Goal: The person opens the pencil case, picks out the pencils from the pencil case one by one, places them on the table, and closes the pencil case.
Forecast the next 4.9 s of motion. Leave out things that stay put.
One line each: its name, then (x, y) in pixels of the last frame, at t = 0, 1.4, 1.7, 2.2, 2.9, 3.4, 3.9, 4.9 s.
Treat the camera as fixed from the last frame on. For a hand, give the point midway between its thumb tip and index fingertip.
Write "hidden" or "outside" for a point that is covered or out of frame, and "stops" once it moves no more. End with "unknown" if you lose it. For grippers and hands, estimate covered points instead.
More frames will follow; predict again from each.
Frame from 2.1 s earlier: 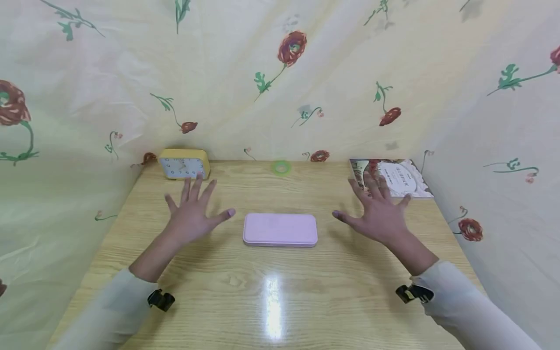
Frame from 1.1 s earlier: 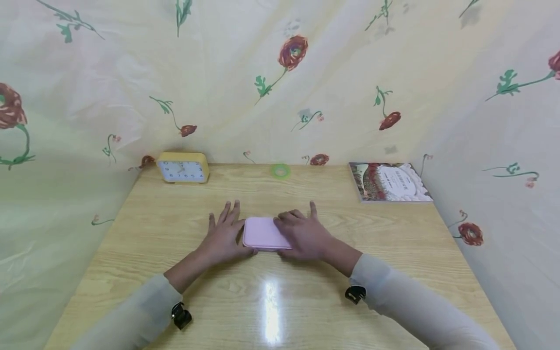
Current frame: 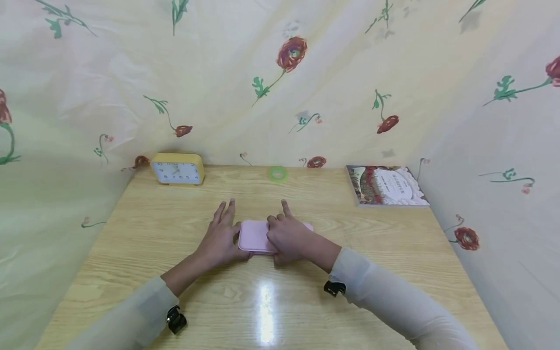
pink pencil case: (274, 237) (277, 238) (278, 233) (278, 226) stops
left hand: (257, 239) (260, 242) (261, 240) (261, 240) (260, 239) (263, 225) (263, 226) unknown
right hand: (289, 253) (285, 225) (290, 209) (291, 198) (288, 219) unknown

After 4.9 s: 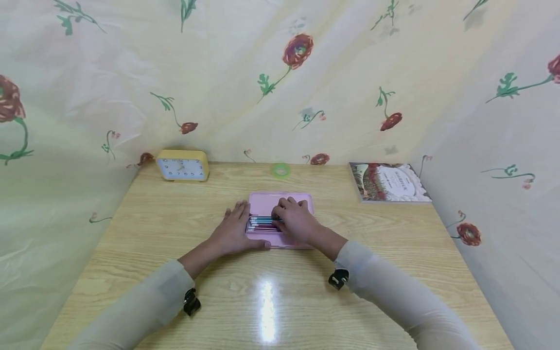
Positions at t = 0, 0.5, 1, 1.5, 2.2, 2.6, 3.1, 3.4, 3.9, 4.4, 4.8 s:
teal pencil: (275, 218) (277, 218) (278, 218) (279, 217) (300, 212) (324, 209) (346, 214) (353, 218) stops
right hand: (282, 222) (281, 224) (281, 223) (281, 221) (302, 214) (324, 212) (348, 215) (354, 218) (355, 219) (347, 214) (323, 217)

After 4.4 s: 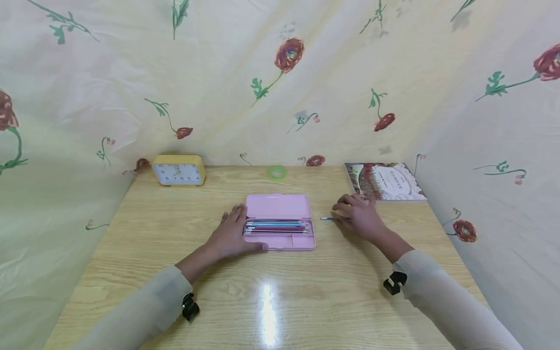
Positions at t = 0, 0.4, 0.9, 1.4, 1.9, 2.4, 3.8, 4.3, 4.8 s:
dark red pencil: hidden hidden hidden hidden (275, 229) (275, 228) (307, 215) (335, 217) (348, 219)
right hand: (343, 214) (319, 218) (305, 229) (306, 231) (306, 231) (305, 231) (328, 217) (359, 217) (369, 221)

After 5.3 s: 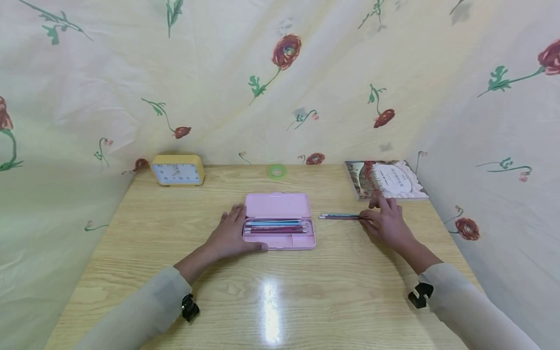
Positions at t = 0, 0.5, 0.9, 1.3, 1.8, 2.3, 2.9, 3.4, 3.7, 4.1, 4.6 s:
dark red pencil: hidden hidden hidden hidden (274, 229) (274, 229) (274, 228) (274, 227) (274, 227) (274, 225) (279, 218)
right hand: (370, 220) (369, 219) (347, 216) (325, 218) (309, 229) (306, 230) (306, 226) (299, 225) (290, 226) (285, 226) (290, 220)

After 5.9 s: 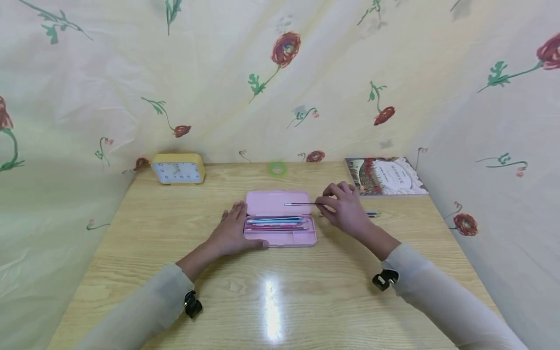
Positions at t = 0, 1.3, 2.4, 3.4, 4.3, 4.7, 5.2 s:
dark red pencil: (314, 204) (348, 217) stops
right hand: (326, 205) (359, 219) (336, 218) (311, 225) (309, 220) (303, 219) (288, 220)

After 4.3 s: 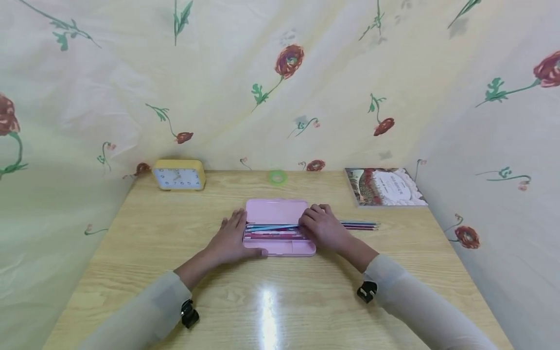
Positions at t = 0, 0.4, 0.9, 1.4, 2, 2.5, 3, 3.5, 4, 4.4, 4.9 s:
light blue pencil: (276, 227) (276, 227) (276, 226) (275, 225) (277, 222) (287, 212) (309, 210) (333, 217) (347, 227) stops
right hand: (309, 228) (303, 226) (288, 227) (285, 226) (290, 222) (301, 215) (323, 212) (345, 220) (359, 230) stops

